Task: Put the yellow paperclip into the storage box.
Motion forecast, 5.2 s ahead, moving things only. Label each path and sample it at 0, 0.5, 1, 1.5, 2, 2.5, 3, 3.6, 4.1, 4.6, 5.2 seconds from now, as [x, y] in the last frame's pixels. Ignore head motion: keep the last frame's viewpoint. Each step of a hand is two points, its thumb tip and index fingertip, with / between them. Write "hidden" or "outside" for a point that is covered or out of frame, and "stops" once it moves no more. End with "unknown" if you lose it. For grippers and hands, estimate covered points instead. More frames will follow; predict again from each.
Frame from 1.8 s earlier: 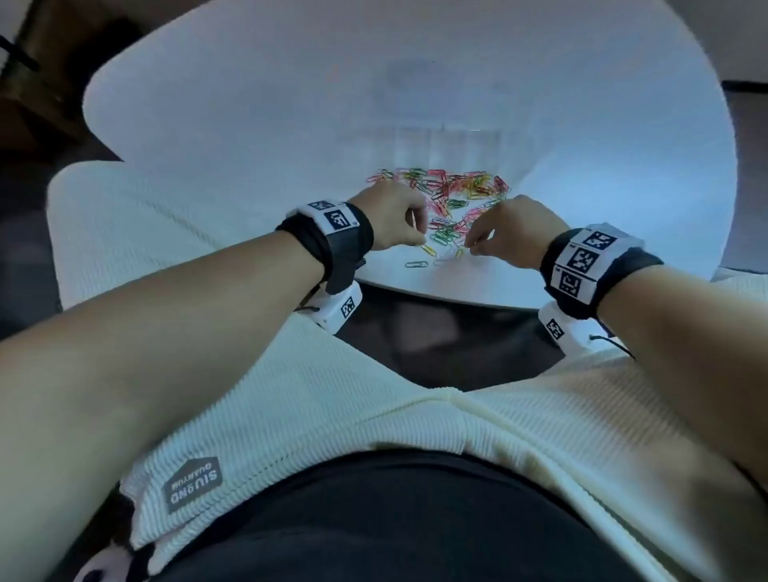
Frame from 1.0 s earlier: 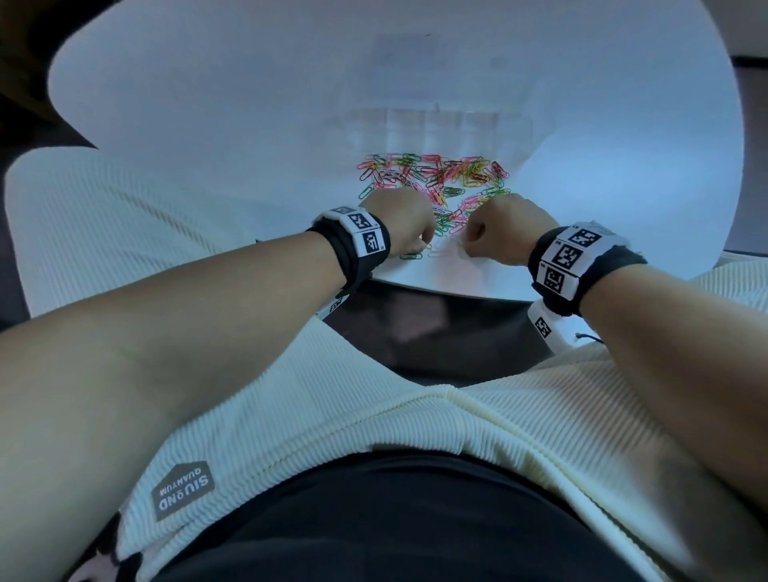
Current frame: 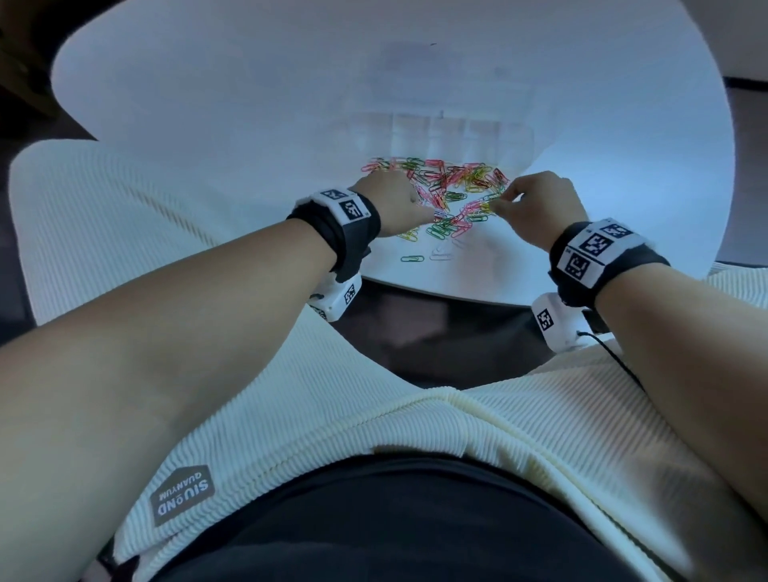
bunch of yellow paperclips: hidden hidden hidden [425, 169] [451, 143] [473, 71] [515, 98] [527, 122] [547, 116] hidden hidden
bunch of yellow paperclips: hidden hidden hidden hidden [563, 158] [577, 133] [561, 129] [543, 123] hidden hidden hidden
left hand: [419, 212]/[400, 213] [403, 232]/[401, 237] [409, 174]/[408, 191] [419, 168]/[398, 162] [441, 148]/[422, 142] [459, 80]/[478, 71] [532, 84]/[527, 88] [563, 77]/[555, 91] [572, 56]/[582, 60] [542, 118]/[557, 88] [446, 184]/[463, 180]
right hand: [496, 199]/[500, 208] [496, 211]/[492, 211] [508, 198]/[510, 199] [532, 186]/[538, 183] [557, 150]/[572, 158] [565, 96]/[577, 102] [574, 61]/[551, 108] [599, 44]/[574, 75] [593, 46]/[564, 73] [603, 49]/[576, 65] [497, 168]/[494, 170]

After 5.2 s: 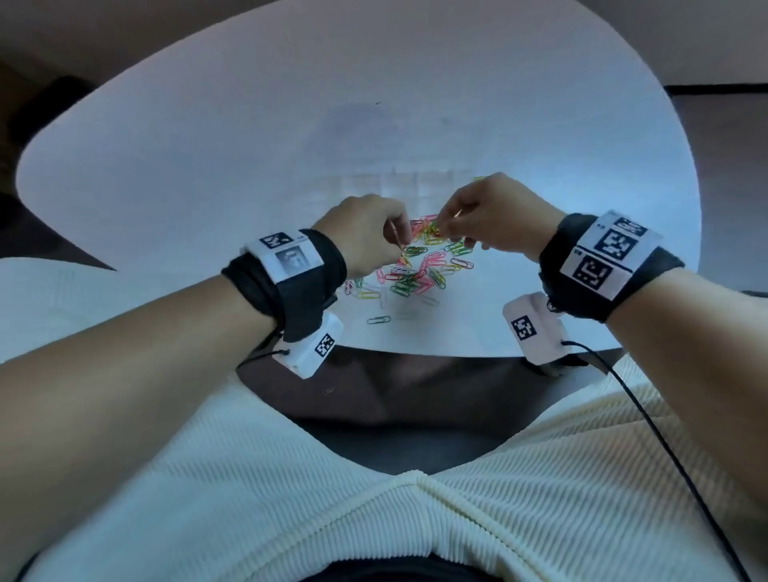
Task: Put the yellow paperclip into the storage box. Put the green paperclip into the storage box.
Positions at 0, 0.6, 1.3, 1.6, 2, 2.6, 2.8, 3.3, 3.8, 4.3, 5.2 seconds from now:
left hand: [394, 251]/[409, 247] [395, 315]/[397, 313] [418, 309]/[417, 309] [401, 314]/[421, 311] [346, 239]/[363, 250] [390, 294]/[397, 281] [388, 294]/[390, 292] [346, 221]/[369, 224] [401, 156]/[408, 167] [435, 115]/[436, 141] [371, 274]/[372, 264]
right hand: [444, 228]/[441, 231] [428, 302]/[428, 294] [459, 277]/[454, 284] [442, 272]/[440, 286] [409, 291]/[402, 284] [406, 298]/[408, 294] [412, 299]/[416, 298] [482, 211]/[508, 217] [447, 135]/[448, 148] [507, 91]/[489, 119] [408, 240]/[410, 233]

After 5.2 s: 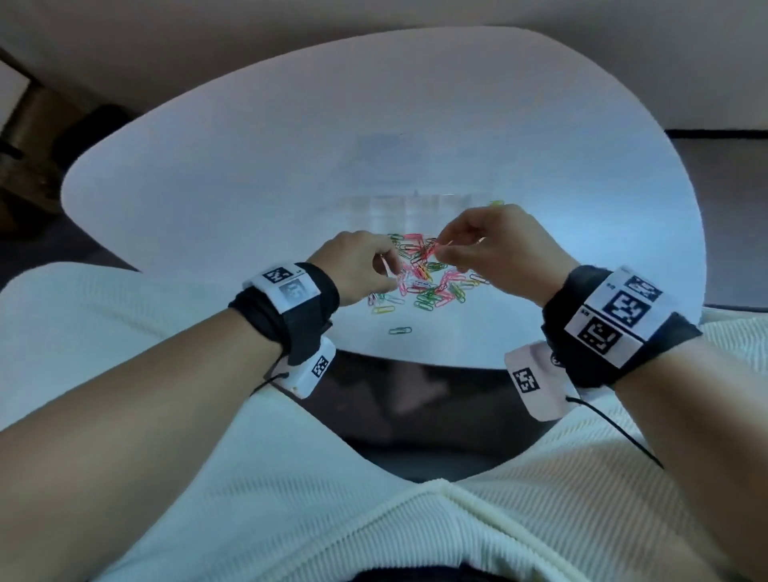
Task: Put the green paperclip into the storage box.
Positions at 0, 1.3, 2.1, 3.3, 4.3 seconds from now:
left hand: [399, 284]/[400, 275] [395, 312]/[398, 313] [407, 320]/[419, 317] [398, 245]/[394, 258] [403, 172]/[408, 183]
right hand: [437, 251]/[439, 246] [458, 289]/[459, 286] [442, 284]/[435, 295] [465, 263]/[468, 269] [425, 154]/[425, 174]

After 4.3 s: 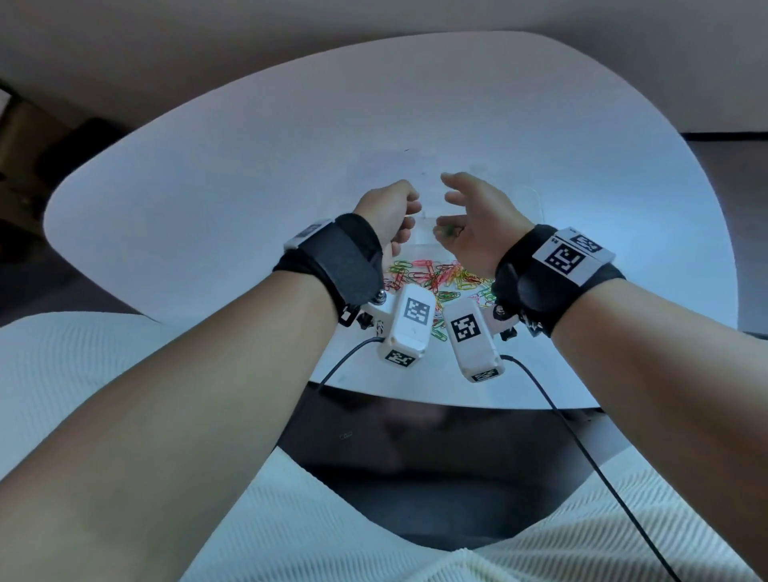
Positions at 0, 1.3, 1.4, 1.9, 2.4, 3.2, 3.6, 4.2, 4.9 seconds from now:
left hand: [414, 199]/[419, 211] [393, 317]/[401, 315] [395, 317]/[401, 310] [392, 313]/[400, 303] [393, 282]/[400, 283] [371, 304]/[377, 301] [380, 310]/[389, 306] [389, 309]/[378, 306] [394, 281]/[384, 285]
right hand: [437, 179]/[436, 198] [440, 337]/[436, 336] [441, 342]/[442, 348] [442, 352]/[438, 338] [505, 306]/[506, 295] [446, 319]/[445, 320] [456, 296]/[453, 299] [449, 298]/[459, 300] [482, 281]/[488, 271]

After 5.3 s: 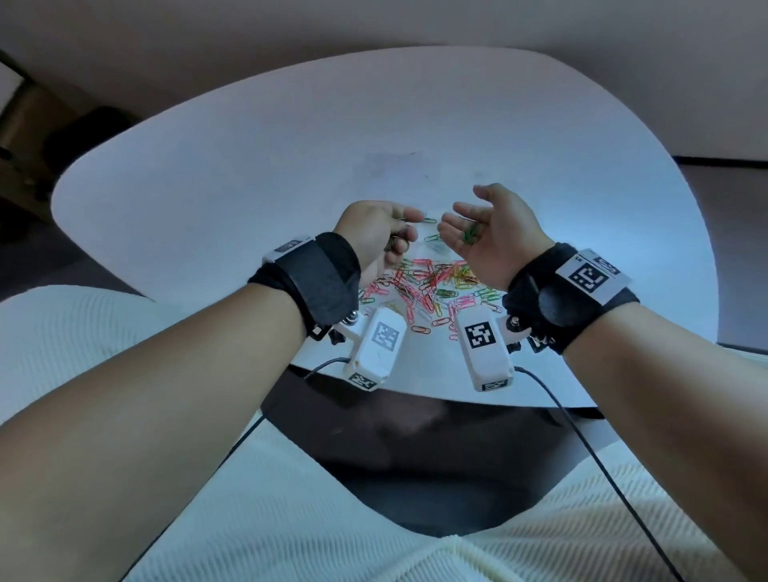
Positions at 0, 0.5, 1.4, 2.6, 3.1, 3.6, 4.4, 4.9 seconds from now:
bunch of green paperclips: [472, 233] [433, 236] stops
bunch of green paperclips: [392, 244] [423, 219] hidden hidden hidden hidden hidden hidden
left hand: [394, 231]/[418, 223] [432, 192]/[438, 198] [365, 294]/[368, 287] [360, 302]/[369, 293] [341, 286]/[352, 298] [362, 282]/[365, 297] [371, 273]/[361, 289] [419, 234]/[387, 264]
right hand: [469, 190]/[448, 208] [494, 176]/[477, 209] [448, 285]/[442, 283] [466, 298]/[453, 288] [481, 281]/[478, 288] [446, 295]/[447, 295] [446, 302]/[459, 309] [482, 242]/[506, 250]

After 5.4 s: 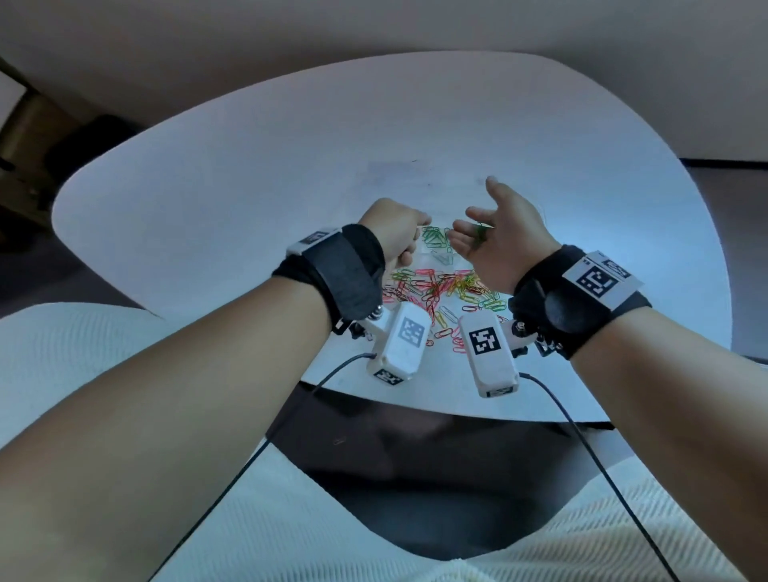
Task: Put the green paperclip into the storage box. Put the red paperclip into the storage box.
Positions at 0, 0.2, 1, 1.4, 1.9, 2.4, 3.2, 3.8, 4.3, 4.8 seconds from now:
left hand: [423, 220]/[430, 226] [423, 208]/[429, 216] [488, 300]/[497, 300] [487, 309]/[483, 308] [482, 300]/[482, 300] [481, 317]/[473, 317] [466, 304]/[465, 293] [467, 304]/[462, 303] [443, 292]/[451, 296] [468, 270]/[471, 263]
right hand: [482, 180]/[458, 211] [474, 169]/[458, 211] [509, 291]/[505, 292] [501, 310]/[498, 307] [511, 308]/[510, 310] [518, 291]/[507, 292] [502, 291]/[500, 292] [506, 293]/[503, 292] [504, 306]/[516, 305] [507, 285]/[522, 297]

